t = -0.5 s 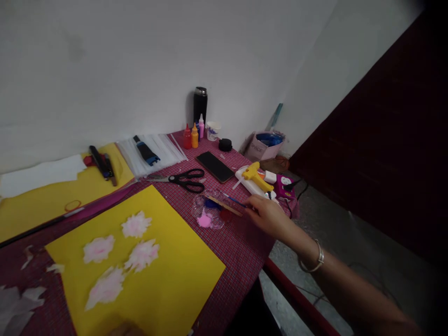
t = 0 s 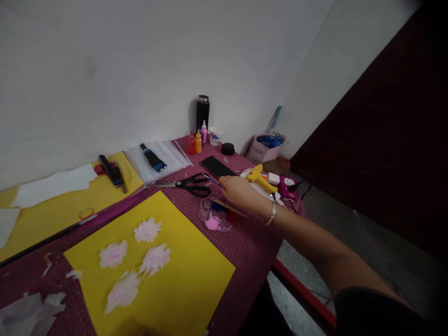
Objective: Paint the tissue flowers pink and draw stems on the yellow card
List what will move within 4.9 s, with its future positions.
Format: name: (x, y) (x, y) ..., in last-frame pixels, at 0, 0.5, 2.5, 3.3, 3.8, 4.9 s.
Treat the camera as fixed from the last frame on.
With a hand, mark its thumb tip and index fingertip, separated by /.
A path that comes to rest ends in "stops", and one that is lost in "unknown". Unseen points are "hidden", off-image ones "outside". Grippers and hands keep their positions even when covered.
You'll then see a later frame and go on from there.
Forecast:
black patterned brush pen: (120, 176) (120, 176) (158, 192) (178, 264) (176, 274) (242, 191)
translucent grey pen cap: (124, 188) (124, 188) (129, 207) (152, 302) (143, 325) outside
right hand: (222, 187)/(221, 187) (217, 182)/(216, 180) (168, 178)/(165, 188) (172, 275)/(174, 273) (166, 276)/(169, 277) (233, 189)/(231, 191)

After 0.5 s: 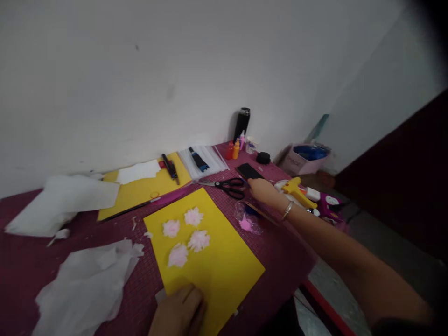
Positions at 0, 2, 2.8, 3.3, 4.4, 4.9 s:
thin blue paintbrush: (244, 179) (250, 189) stops
black patterned brush pen: (174, 172) (211, 188) (222, 246) (219, 254) (281, 198) (218, 217)
translucent grey pen cap: (178, 180) (190, 195) (203, 267) (194, 283) (153, 298) (208, 318)
right hand: (251, 187)/(250, 186) (221, 178)/(216, 185) (224, 249)/(220, 250) (214, 251)/(214, 254) (273, 196)/(271, 196) (212, 216)/(213, 219)

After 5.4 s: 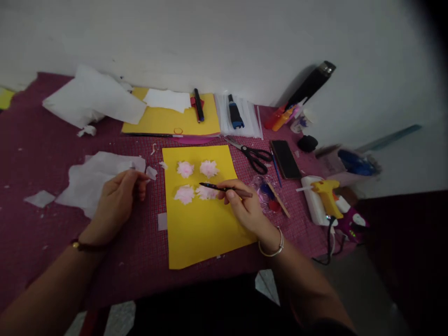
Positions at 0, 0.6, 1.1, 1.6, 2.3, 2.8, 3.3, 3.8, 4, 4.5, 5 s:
black patterned brush pen: (226, 189) (245, 191) (224, 184) (218, 185) (221, 186) (219, 185) (218, 184) (219, 183) (219, 184) (220, 184) (223, 186)
translucent grey pen cap: (139, 181) (150, 180) (126, 184) (127, 188) hidden hidden hidden hidden hidden hidden hidden
left hand: (128, 177)/(151, 183) (155, 182)/(152, 199) (150, 182)/(143, 183) (147, 179)/(153, 192) (165, 201)/(172, 197) (167, 204)/(176, 194) stops
right hand: (227, 191)/(218, 187) (243, 191)/(239, 187) (220, 189)/(213, 181) (214, 188)/(208, 184) (218, 190)/(212, 185) (217, 189)/(211, 185) (216, 188)/(210, 184) (217, 188)/(211, 184) (218, 190)/(212, 185) (219, 189)/(213, 184) (221, 188)/(215, 187)

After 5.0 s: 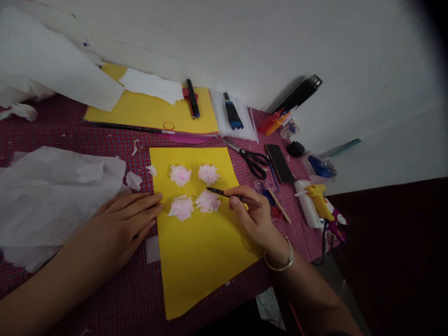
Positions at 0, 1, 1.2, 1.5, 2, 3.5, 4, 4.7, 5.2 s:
black patterned brush pen: (234, 196) (248, 191) (244, 190) (244, 192) (241, 191) (237, 190) stops
left hand: (155, 225)/(165, 206) (154, 226)/(166, 206) (153, 228)/(165, 207) (151, 228)/(164, 208) (147, 229)/(163, 210) stops
right hand: (231, 199)/(224, 198) (247, 190)/(239, 190) (244, 191)/(237, 190) (242, 190)/(238, 192) (238, 191)/(234, 192) (234, 189)/(231, 193) stops

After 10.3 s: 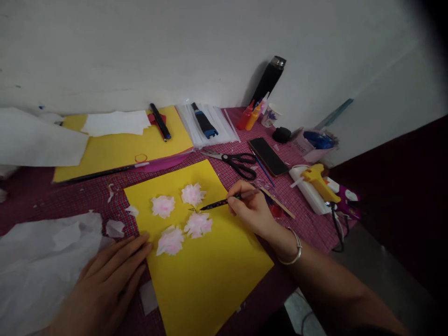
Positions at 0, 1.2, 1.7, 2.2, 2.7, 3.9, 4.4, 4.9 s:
black patterned brush pen: (229, 200) (227, 198) (226, 200) (228, 196) (226, 199) (219, 207) (220, 207) (224, 218)
left hand: (142, 275)/(152, 247) (138, 275)/(151, 248) (139, 276)/(152, 248) (139, 275)/(152, 247) (140, 275)/(152, 247) (145, 271)/(155, 248) (145, 274)/(153, 247) (147, 267)/(155, 244)
right hand: (228, 199)/(231, 202) (226, 197)/(227, 200) (223, 200)/(225, 202) (227, 195)/(228, 197) (223, 197)/(226, 200) (215, 210)/(216, 212) (219, 208)/(218, 210) (221, 215)/(220, 217)

